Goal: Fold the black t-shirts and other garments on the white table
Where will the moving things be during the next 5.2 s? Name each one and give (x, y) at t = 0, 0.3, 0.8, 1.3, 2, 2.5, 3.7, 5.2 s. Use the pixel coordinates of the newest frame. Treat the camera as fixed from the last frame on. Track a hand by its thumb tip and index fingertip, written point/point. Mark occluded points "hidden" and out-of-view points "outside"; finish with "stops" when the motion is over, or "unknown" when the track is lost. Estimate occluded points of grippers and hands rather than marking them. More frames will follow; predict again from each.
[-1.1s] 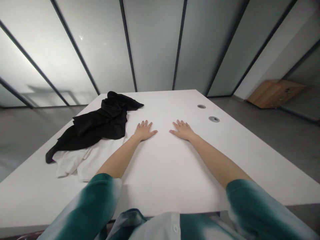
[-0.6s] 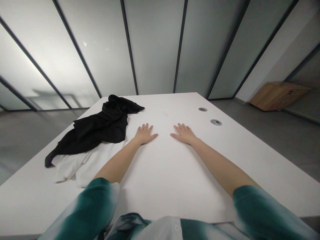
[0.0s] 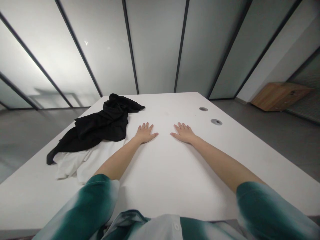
black Nike t-shirt: (110, 119) (110, 119) (110, 119) (110, 119) (109, 117) (134, 118) (160, 122) (158, 119)

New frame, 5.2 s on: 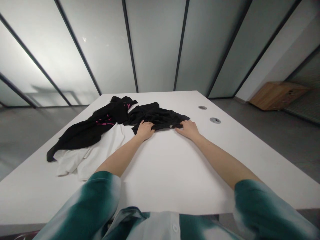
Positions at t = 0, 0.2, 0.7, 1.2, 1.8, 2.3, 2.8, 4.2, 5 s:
black Nike t-shirt: (158, 117) (157, 118) (158, 119) (158, 119) (159, 120) (166, 125) (168, 121) (170, 135) (171, 134)
left hand: (154, 129)/(155, 126) (151, 125)/(154, 124) (156, 129)/(157, 128) (151, 130)/(154, 124) (151, 124)/(150, 122) (156, 128)/(158, 130) (147, 85)/(142, 80) (160, 134)/(157, 126) (156, 123)/(150, 118)
right hand: (176, 128)/(179, 125) (181, 125)/(178, 117) (178, 129)/(177, 119) (180, 126)/(180, 127) (175, 131)/(175, 123) (184, 129)/(183, 131) (200, 72)/(193, 74) (175, 128)/(178, 119) (181, 123)/(185, 118)

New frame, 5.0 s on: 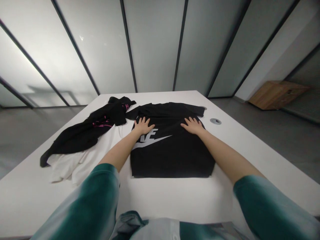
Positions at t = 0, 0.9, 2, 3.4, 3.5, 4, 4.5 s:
left hand: (154, 125)/(149, 119) (152, 123)/(146, 118) (147, 127)/(143, 122) (130, 136)/(131, 133) (129, 136)/(132, 130) (120, 135)/(119, 136) (146, 129)/(143, 122)
right hand: (180, 124)/(184, 119) (179, 121)/(182, 118) (212, 144)/(209, 138) (181, 130)/(182, 124) stops

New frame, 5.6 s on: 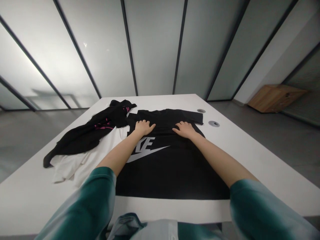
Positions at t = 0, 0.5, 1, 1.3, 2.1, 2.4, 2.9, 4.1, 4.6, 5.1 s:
right hand: (172, 129)/(175, 126) (199, 117)/(205, 118) (196, 111)/(198, 110) (184, 113)/(181, 111) (176, 125)/(178, 121) (177, 126)/(177, 122) (172, 130)/(175, 124) (174, 127)/(176, 124) stops

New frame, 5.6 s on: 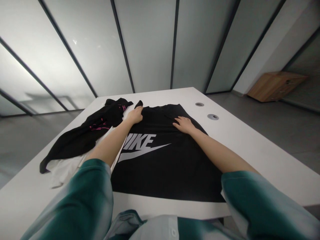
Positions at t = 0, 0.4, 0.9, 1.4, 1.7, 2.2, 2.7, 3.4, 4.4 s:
black Nike t-shirt: (166, 144) (166, 144) (167, 145) (166, 145) (165, 144) (166, 144) (167, 145) (165, 140) (164, 131)
left hand: (141, 115)/(144, 108) (142, 116)/(142, 113) (147, 125)/(141, 119) (138, 126)/(136, 124) (134, 124)/(133, 123) (142, 124)/(143, 117) (150, 124)/(146, 119) (152, 123)/(146, 121) (145, 129)/(141, 122)
right hand: (173, 123)/(174, 119) (173, 124)/(174, 119) (173, 125)/(175, 118) (173, 125)/(175, 119) (172, 124)/(174, 119) (172, 124)/(174, 119) (173, 123)/(176, 119) (170, 121)/(172, 116) (179, 127)/(180, 121)

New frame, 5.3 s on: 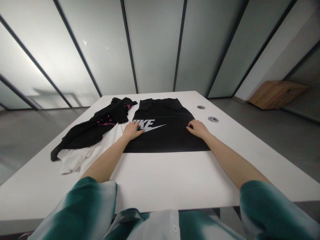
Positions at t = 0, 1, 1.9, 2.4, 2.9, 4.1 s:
black Nike t-shirt: (164, 124) (163, 117) (163, 116) (165, 129) (164, 129) (161, 123)
left hand: (144, 130)/(140, 128) (146, 133)/(142, 126) (133, 129)/(136, 126) (133, 123)/(134, 121) (133, 127)/(136, 122) (140, 120)/(136, 114)
right hand: (187, 127)/(187, 126) (184, 128)/(184, 126) (198, 128)/(191, 124) (198, 120)/(195, 119) (193, 124)/(194, 118) (179, 118)/(182, 115)

